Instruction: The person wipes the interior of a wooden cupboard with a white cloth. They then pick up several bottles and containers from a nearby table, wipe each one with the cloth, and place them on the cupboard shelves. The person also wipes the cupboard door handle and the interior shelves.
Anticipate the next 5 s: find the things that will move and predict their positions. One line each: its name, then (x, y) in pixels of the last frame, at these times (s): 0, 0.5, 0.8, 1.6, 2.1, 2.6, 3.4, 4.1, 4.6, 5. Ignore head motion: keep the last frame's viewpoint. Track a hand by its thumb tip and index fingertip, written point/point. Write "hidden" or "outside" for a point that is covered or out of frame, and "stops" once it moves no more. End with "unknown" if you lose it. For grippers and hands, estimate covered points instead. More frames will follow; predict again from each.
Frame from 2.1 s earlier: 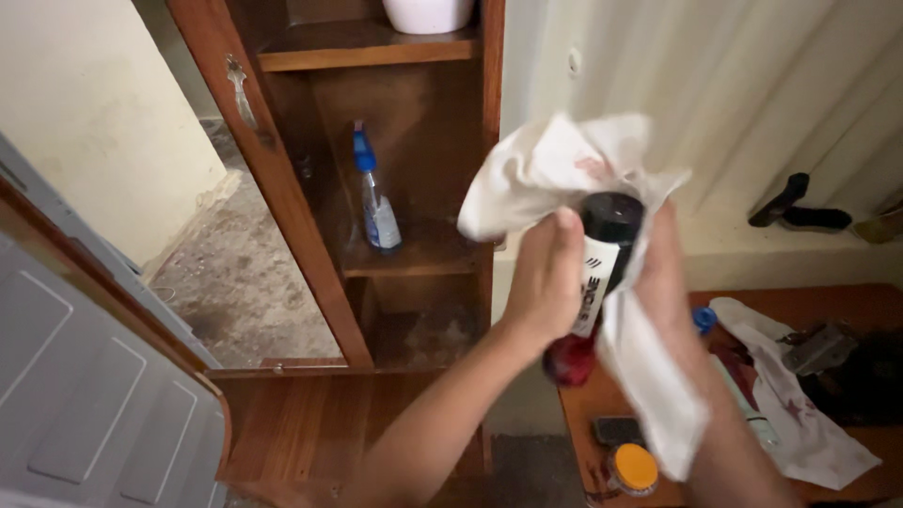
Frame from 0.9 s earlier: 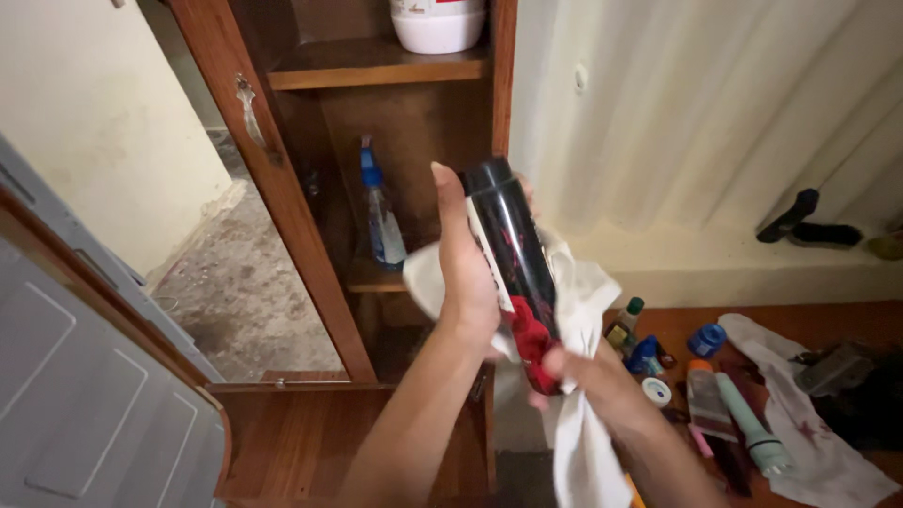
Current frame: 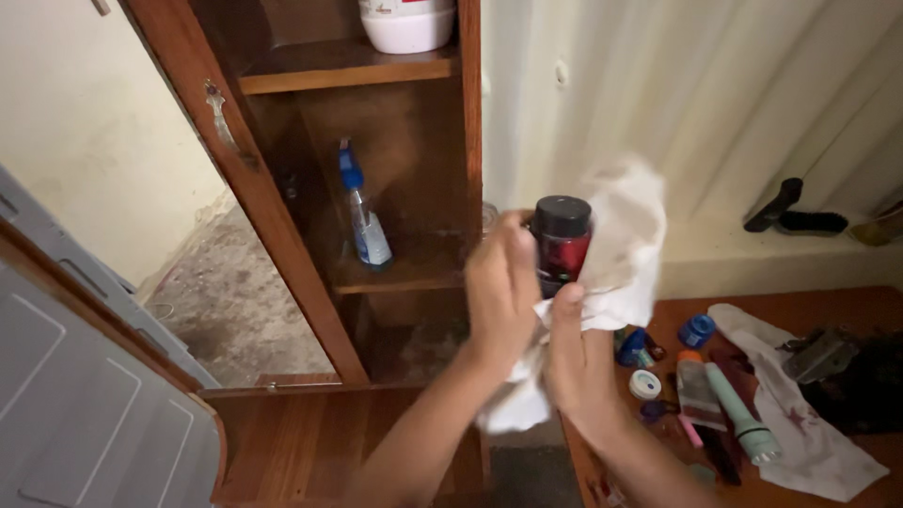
white wiping cloth: (610, 282) (536, 427) (550, 301) (488, 188) (491, 179) (482, 173) (648, 320) (743, 397) (728, 383) (734, 349)
red and black Wild Stone can: (559, 268) (550, 320) (522, 237) outside outside outside (294, 24) hidden hidden hidden
large green-capped hair oil bottle: (620, 316) (620, 316) (620, 316) (620, 316) (620, 316) (620, 316) (620, 316) (620, 316) (615, 336) (622, 278)
left hand: (531, 243)/(542, 235) (544, 223)/(543, 223) (549, 241)/(527, 204) outside outside outside (623, 303)/(630, 245) (633, 347)/(619, 323) (631, 332)/(615, 323) (637, 282)/(626, 262)
right hand: (585, 291)/(559, 263) (547, 333)/(542, 288) (557, 274)/(534, 230) (497, 95)/(462, 117) (427, 128)/(458, 143) (467, 58)/(479, 145) (706, 271)/(673, 258) (741, 389)/(766, 368) (728, 373)/(741, 353) (731, 349)/(752, 322)

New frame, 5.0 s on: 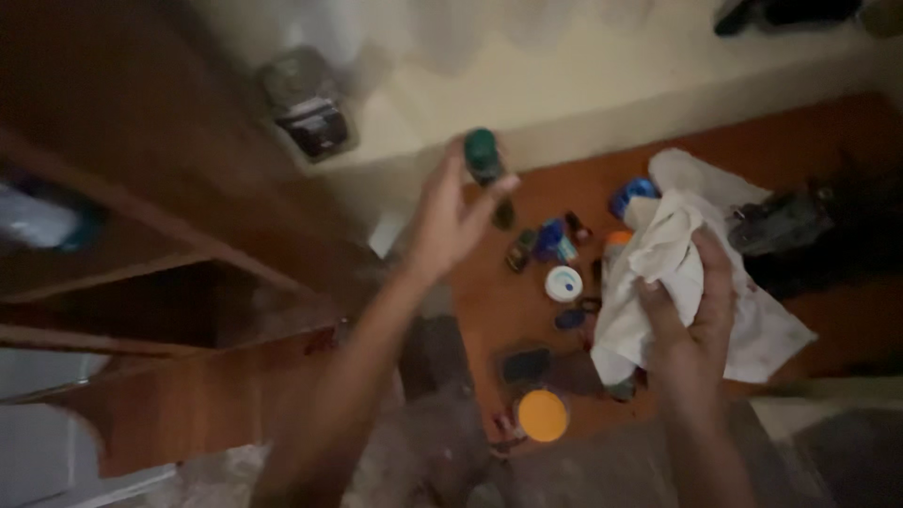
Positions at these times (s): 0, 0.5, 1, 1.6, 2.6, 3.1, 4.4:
white wiping cloth: (652, 275) (356, 374) outside outside outside (183, 498) outside
large green-capped hair oil bottle: (488, 176) (324, 279) (17, 492) outside outside outside outside
left hand: (513, 178)/(497, 142) (261, 253)/(338, 185) outside unknown
right hand: (647, 278)/(686, 228) (327, 456)/(334, 356) outside outside outside outside/(140, 483) outside

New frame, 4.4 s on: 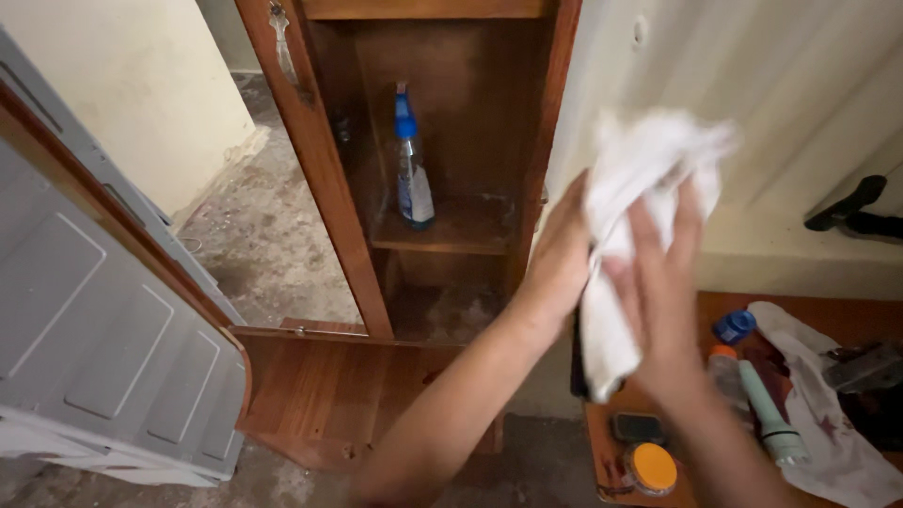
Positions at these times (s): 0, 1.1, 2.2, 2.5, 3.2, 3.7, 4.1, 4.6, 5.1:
white wiping cloth: (635, 212) (629, 320) (597, 291) (668, 213) (584, 260) (587, 283) (558, 304) (542, 301) (531, 325)
large green-capped hair oil bottle: (586, 317) (611, 200) (579, 199) (606, 251) (576, 195) (546, 220) (538, 211) (503, 181) (495, 173)
left hand: (586, 177)/(620, 168) (625, 194)/(570, 128) (568, 205)/(601, 148) (610, 259)/(614, 178) (558, 228)/(575, 165) (551, 221)/(582, 164) (546, 203)/(569, 135) (474, 152)/(532, 105) (451, 125)/(508, 77)
right hand: (617, 275)/(631, 215) (610, 323)/(635, 273) (573, 323)/(585, 301) (660, 227)/(643, 185) (564, 290)/(573, 229) (570, 309)/(576, 257) (545, 321)/(554, 272) (529, 317)/(534, 262) (537, 257)/(527, 214)

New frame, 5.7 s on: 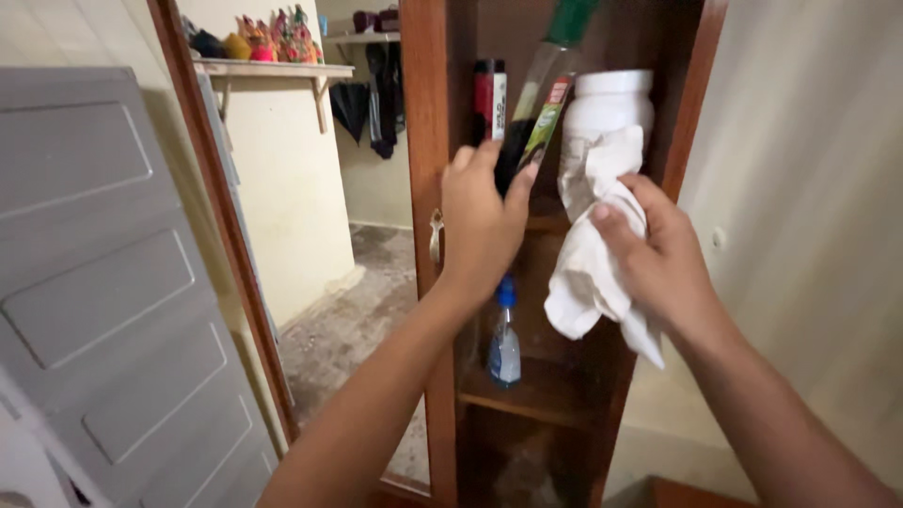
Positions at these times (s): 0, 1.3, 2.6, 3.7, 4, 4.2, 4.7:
white wiping cloth: (600, 247) (572, 206) outside outside outside outside outside
large green-capped hair oil bottle: (536, 113) (514, 85) hidden hidden hidden hidden hidden
small green-capped hair oil bottle: outside outside outside outside (772, 486) outside (739, 469)
left hand: (529, 169)/(511, 152) (536, 136)/(492, 116) outside outside outside outside/(729, 501) (724, 492)/(736, 461)
right hand: (598, 212)/(593, 197) (564, 166)/(571, 146) outside outside outside outside outside/(755, 506)

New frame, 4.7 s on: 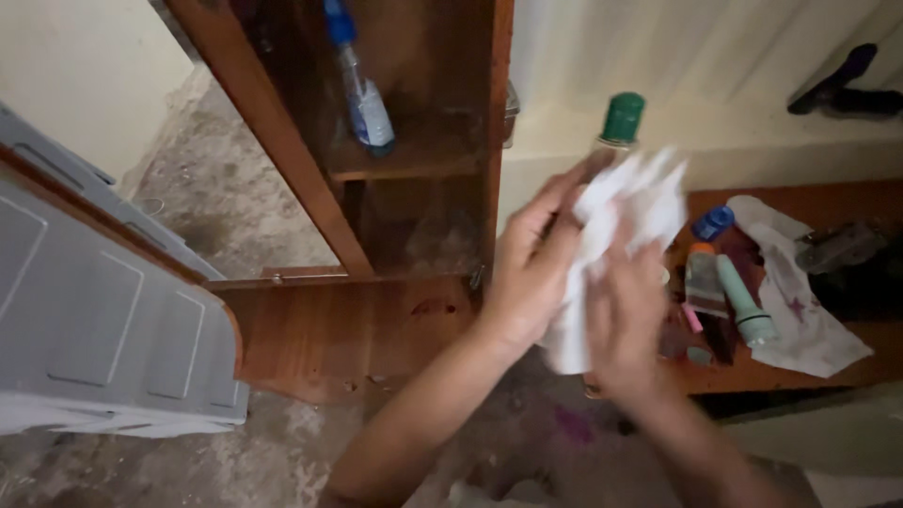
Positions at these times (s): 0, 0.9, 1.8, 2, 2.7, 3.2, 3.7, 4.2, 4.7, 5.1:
white wiping cloth: (618, 233) (611, 229) (594, 273) (603, 235) (624, 135) (664, 158) (667, 189) (594, 214) (565, 26) outside
small green-capped hair oil bottle: (607, 167) (605, 140) (588, 160) (556, 118) (579, 106) (622, 92) (607, 130) (530, 96) outside outside
left hand: (589, 194)/(605, 159) (572, 185)/(603, 144) (567, 176)/(599, 105) (571, 143)/(604, 116) (578, 113)/(610, 86) (586, 116)/(616, 92) (634, 150)/(633, 93) (555, 123)/(571, 75) outside outside
right hand: (605, 256)/(617, 198) (612, 257)/(607, 196) (603, 229)/(622, 152) (589, 218)/(593, 160) (605, 147)/(622, 76) (655, 114)/(656, 60) (642, 143)/(632, 98) (578, 173)/(578, 126) outside outside

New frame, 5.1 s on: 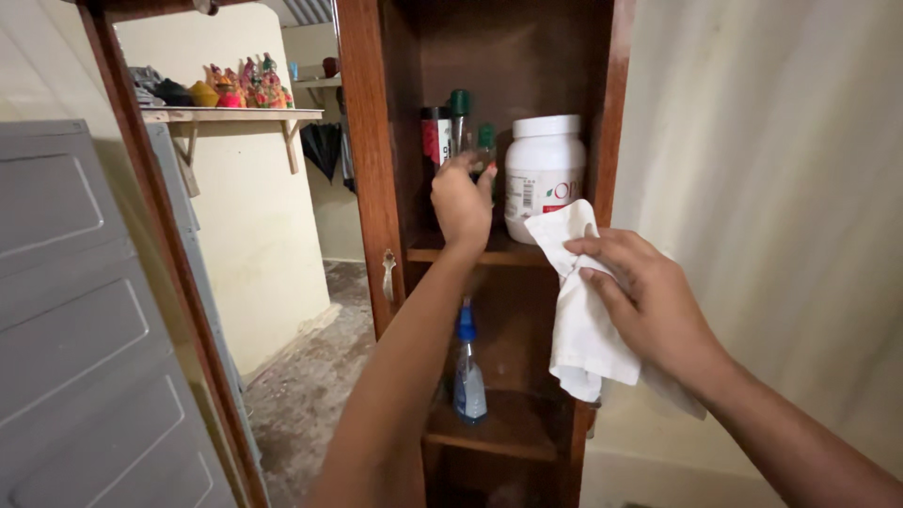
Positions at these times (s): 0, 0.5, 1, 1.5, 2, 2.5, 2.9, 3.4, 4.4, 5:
white wiping cloth: (590, 310) (594, 303) (613, 309) outside outside outside outside outside outside outside
small green-capped hair oil bottle: (484, 169) (485, 169) (485, 192) (485, 192) hidden hidden hidden hidden hidden hidden
small dark blue bottle: outside outside outside outside outside outside outside outside outside (591, 450)
left hand: (492, 169)/(477, 156) (486, 179)/(478, 167) (499, 203)/(490, 181) (685, 432)/(691, 410) outside outside outside outside outside (592, 461)/(596, 451)
right hand: (591, 273)/(570, 246) (598, 271)/(577, 245) (615, 284)/(593, 255) outside outside outside outside outside outside outside/(620, 469)

